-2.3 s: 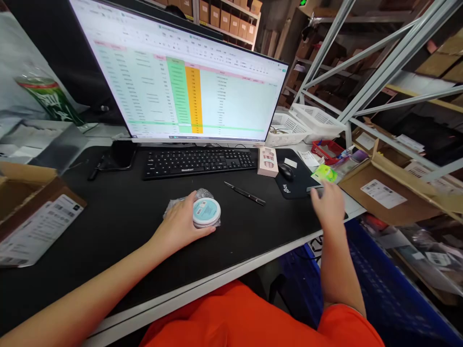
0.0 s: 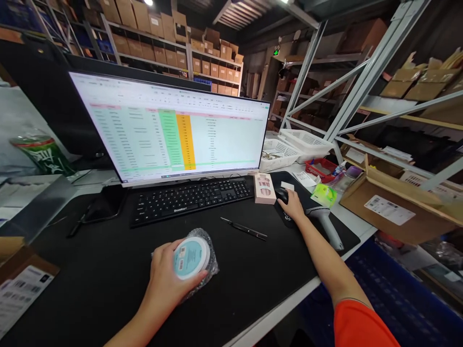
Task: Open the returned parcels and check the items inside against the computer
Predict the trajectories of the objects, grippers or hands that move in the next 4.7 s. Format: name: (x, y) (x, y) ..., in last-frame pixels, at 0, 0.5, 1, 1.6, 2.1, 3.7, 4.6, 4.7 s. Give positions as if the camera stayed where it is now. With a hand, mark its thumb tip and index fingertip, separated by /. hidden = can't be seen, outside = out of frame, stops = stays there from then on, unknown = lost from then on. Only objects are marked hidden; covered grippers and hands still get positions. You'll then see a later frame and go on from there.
round white cosmetic jar: (191, 258) (188, 258) (167, 249) (173, 259) (183, 264) (181, 250) (181, 265) (180, 264)
white jar lid with lettering: hidden hidden (172, 245) (173, 257) (183, 258) (213, 262) stops
white powder puff: hidden hidden hidden hidden hidden (176, 268) (179, 258) (179, 257)
left hand: (200, 267)/(182, 242) (194, 262)/(180, 244) (144, 248)/(175, 234) (159, 246)/(181, 241) (178, 244)/(196, 246) (163, 251)/(185, 243) (175, 249)/(190, 238) (173, 250)/(188, 238)
right hand: (279, 198)/(284, 188) (279, 197)/(281, 187) (220, 240)/(222, 202) (168, 281)/(169, 230) (188, 282)/(170, 292) (174, 314)/(173, 309) (183, 258)/(175, 254) (180, 265)/(176, 252)

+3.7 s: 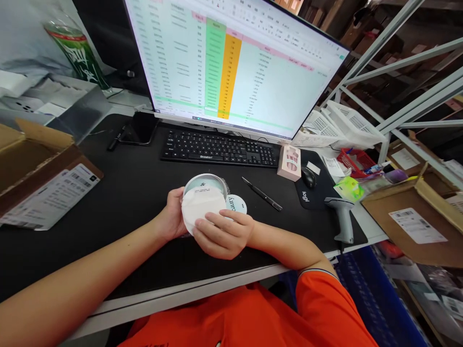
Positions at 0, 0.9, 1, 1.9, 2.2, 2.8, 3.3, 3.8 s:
round white cosmetic jar: (205, 193) (201, 206) (201, 204) (201, 200) (201, 195) (199, 196) (199, 199) (204, 198)
white jar lid with lettering: (235, 205) (235, 205) (235, 205) (235, 205) (232, 213) (211, 194) (204, 201) (213, 202)
white powder puff: (201, 207) (204, 199) (203, 198) (204, 195) (201, 191) hidden hidden hidden
left hand: (190, 189)/(208, 188) (198, 190)/(211, 186) (196, 190)/(211, 185) (202, 194)/(210, 177) (198, 189)/(208, 175) (189, 181)/(210, 178) (197, 188)/(213, 184) (203, 211)/(205, 179)
right hand: (196, 241)/(195, 238) (208, 201)/(200, 195) (203, 205)/(200, 193) (206, 203)/(202, 188) (222, 231)/(223, 196) (204, 209)/(213, 172) (188, 217)/(204, 181) (195, 221)/(213, 178)

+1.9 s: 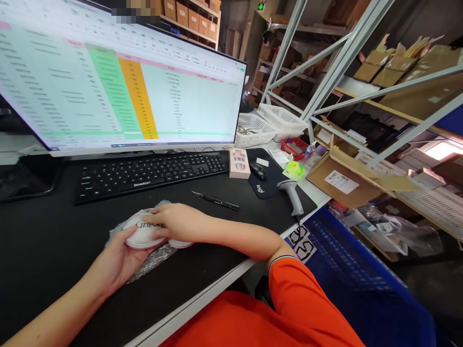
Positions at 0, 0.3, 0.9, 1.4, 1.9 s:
white jar lid with lettering: (181, 242) (179, 234) (140, 226) (134, 236) (141, 232)
left hand: (141, 227)/(150, 206) (134, 224)/(145, 204) (117, 219)/(149, 207) (131, 223)/(155, 211) (137, 246)/(139, 209)
right hand: (147, 235)/(140, 221) (177, 257)/(169, 220) (145, 243)/(147, 200) (127, 260)/(134, 212) (128, 260)/(147, 206)

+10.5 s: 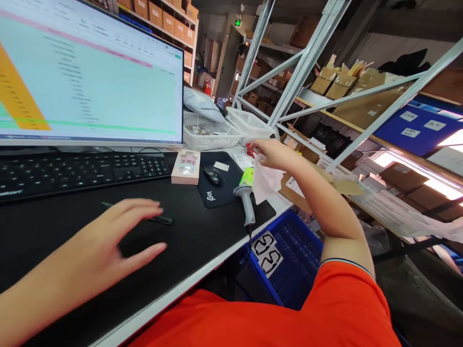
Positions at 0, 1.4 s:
white tissue: (265, 178) outside
right hand: (265, 159)/(251, 152) (46, 236)/(17, 214)

